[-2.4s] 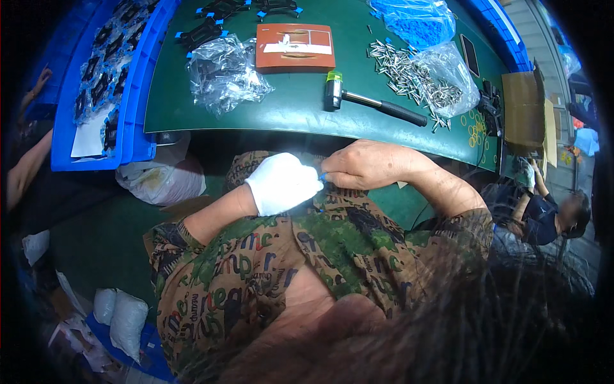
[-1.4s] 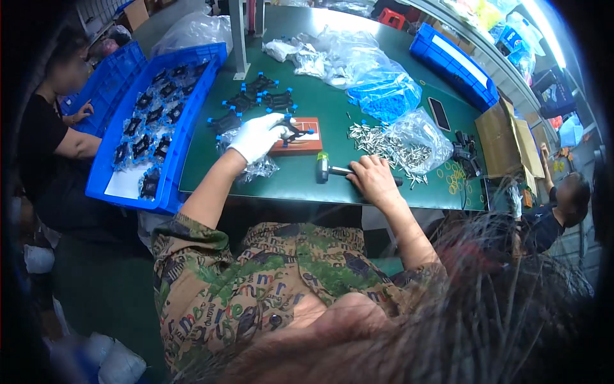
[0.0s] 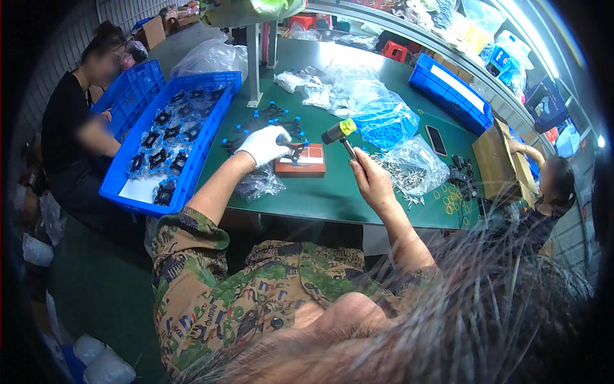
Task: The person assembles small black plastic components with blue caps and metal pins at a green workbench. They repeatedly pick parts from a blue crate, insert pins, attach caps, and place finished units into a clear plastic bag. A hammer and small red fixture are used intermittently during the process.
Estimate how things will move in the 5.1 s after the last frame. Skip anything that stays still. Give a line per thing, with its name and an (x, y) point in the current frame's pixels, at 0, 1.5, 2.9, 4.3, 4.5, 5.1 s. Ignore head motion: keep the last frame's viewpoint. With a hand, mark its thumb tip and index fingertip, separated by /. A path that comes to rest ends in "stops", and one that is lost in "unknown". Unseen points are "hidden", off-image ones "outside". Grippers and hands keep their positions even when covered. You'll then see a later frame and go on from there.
mallet with yellow-green tip and black handle: (348, 146) (355, 166) (335, 188) stops
black X-shaped bracket with blue caps: (293, 149) (284, 148) (204, 147) (246, 143) (247, 142) (243, 145)
left hand: (287, 151)/(287, 139) (280, 148)/(274, 145) (198, 145)/(201, 148) (240, 136)/(234, 140) (241, 136)/(236, 140) (234, 135)/(237, 139)
right hand: (353, 165)/(356, 150) (359, 183)/(359, 171) (248, 119)/(247, 129) (241, 197)/(232, 182) (247, 199)/(239, 186) (263, 141)/(260, 131)

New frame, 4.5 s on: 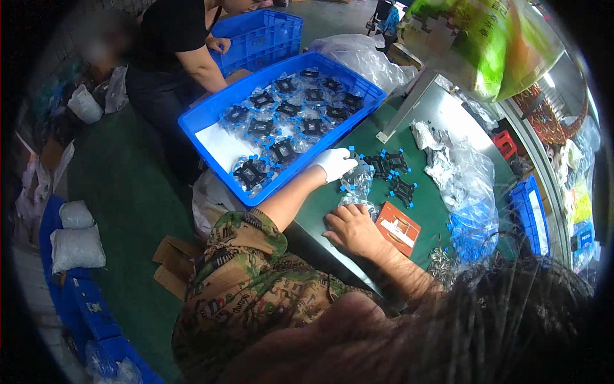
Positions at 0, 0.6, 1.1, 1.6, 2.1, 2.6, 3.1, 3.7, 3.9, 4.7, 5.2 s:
black X-shaped bracket with blue caps: (356, 172) (350, 172) (351, 174) (354, 176) (342, 179) (338, 179) (337, 179) (337, 151) (343, 165) (338, 179) (343, 176)
left hand: (355, 163)/(346, 161) (350, 158)/(348, 162) (353, 161)/(345, 163) (357, 167)/(351, 164) (346, 165)/(338, 165) (340, 166)/(333, 166) (335, 168)/(333, 165) (341, 134)/(321, 138) (347, 147)/(328, 151) (345, 166)/(331, 165) (348, 162)/(344, 151)
right hand: (329, 234)/(329, 217) (376, 189)/(378, 177) (369, 184)/(367, 179) (381, 179)/(379, 175) (365, 182)/(363, 173) (368, 177)/(366, 164) (357, 177)/(352, 171) (354, 170)/(349, 165) (355, 168)/(349, 162) (360, 169)/(355, 161) (461, 212)/(461, 212)

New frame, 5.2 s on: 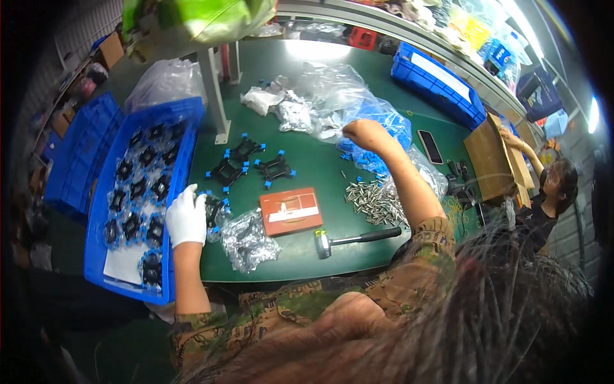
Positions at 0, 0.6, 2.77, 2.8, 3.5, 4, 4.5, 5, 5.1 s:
black X-shaped bracket with blue caps: (225, 172) (225, 172) (225, 172) (225, 172) (234, 167) (195, 197) (203, 214) stops
small clear plastic bag: hidden (355, 94) (191, 222) (190, 223) (198, 229) stops
left hand: (203, 196)/(194, 188) (209, 190)/(205, 186) (212, 226)/(204, 217) (211, 228)/(204, 219) (231, 165)/(224, 150) (185, 202)/(163, 190) (196, 220)/(172, 210) (195, 218)/(178, 205) (197, 218)/(181, 204)
right hand: (346, 135)/(347, 134) (345, 102)/(345, 94) (226, 234)/(214, 219) (226, 235)/(214, 219) (224, 235)/(211, 220) (224, 235)/(210, 221) (237, 226)/(230, 216) (242, 216)/(234, 211) (242, 216)/(235, 211)

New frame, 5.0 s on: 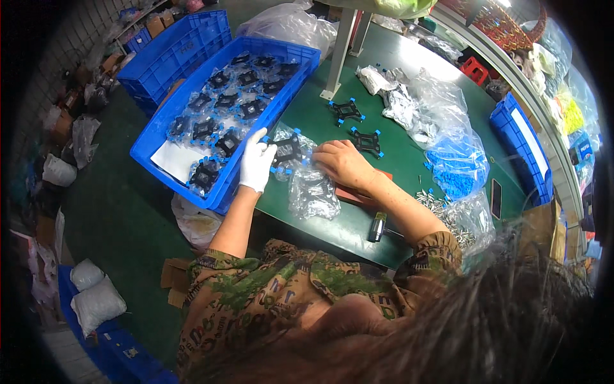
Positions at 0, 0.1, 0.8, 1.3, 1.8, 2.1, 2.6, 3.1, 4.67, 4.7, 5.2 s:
black X-shaped bracket with blue caps: (346, 110) (346, 110) (346, 110) (346, 110) (350, 112) (355, 117) (297, 85) (285, 135) (292, 146) stops
small clear plastic bag: hidden hidden hidden hidden (454, 131) (447, 132) (372, 97) (284, 155) (304, 150) stops
left hand: (275, 149)/(264, 130) (277, 149)/(266, 131) (283, 148)/(281, 146) (330, 118)/(325, 117) (343, 112)/(336, 110) (361, 141)/(365, 129) (290, 90)/(284, 77) (280, 133)/(272, 120) (286, 143)/(283, 134) stops
right hand: (321, 167)/(316, 159) (321, 167)/(316, 160) (324, 181)/(322, 175) (444, 153)/(444, 152) (447, 136)/(448, 138) (452, 133)/(450, 140) (377, 106)/(371, 101) (308, 174)/(299, 161) (314, 216)/(302, 198) stops

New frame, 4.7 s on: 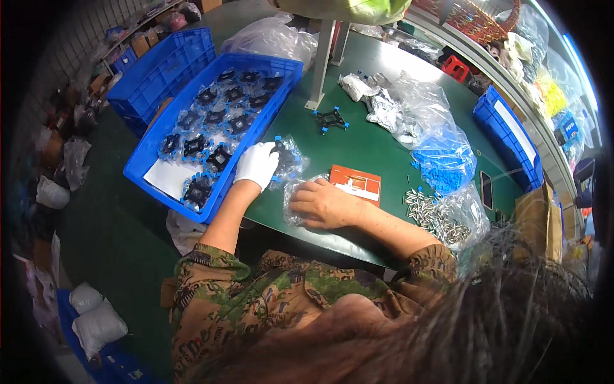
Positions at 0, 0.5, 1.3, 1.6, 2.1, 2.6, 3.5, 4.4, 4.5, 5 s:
right hand: (307, 222)/(294, 205) (306, 223)/(294, 205) (305, 221)/(294, 205) (305, 221)/(293, 204) (305, 220)/(293, 204) (304, 221)/(293, 204) (313, 146)/(304, 138) (307, 163)/(302, 160) stops

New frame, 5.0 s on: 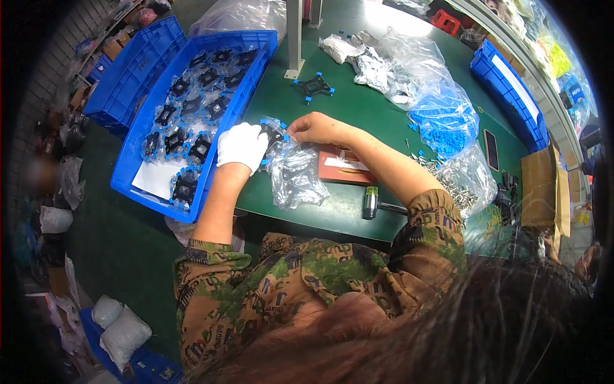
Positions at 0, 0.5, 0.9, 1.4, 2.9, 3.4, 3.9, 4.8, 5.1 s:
small clear plastic bag: hidden hidden hidden hidden hidden hidden (379, 72) (334, 78) (260, 161)
left hand: (263, 133)/(256, 136) (259, 131)/(252, 132) (262, 130)/(256, 129) (263, 134)/(258, 128) (273, 129)/(273, 126) (262, 125)/(262, 117) (378, 85)/(378, 83) (317, 72)/(309, 62) (242, 165)/(243, 154)
right hand: (294, 140)/(288, 136) (292, 142)/(289, 138) (293, 143)/(289, 138) (293, 145)/(288, 139) (291, 121)/(298, 113) (318, 119)/(317, 109) (418, 155)/(420, 148) (412, 159)/(412, 153) (417, 135)/(418, 131)

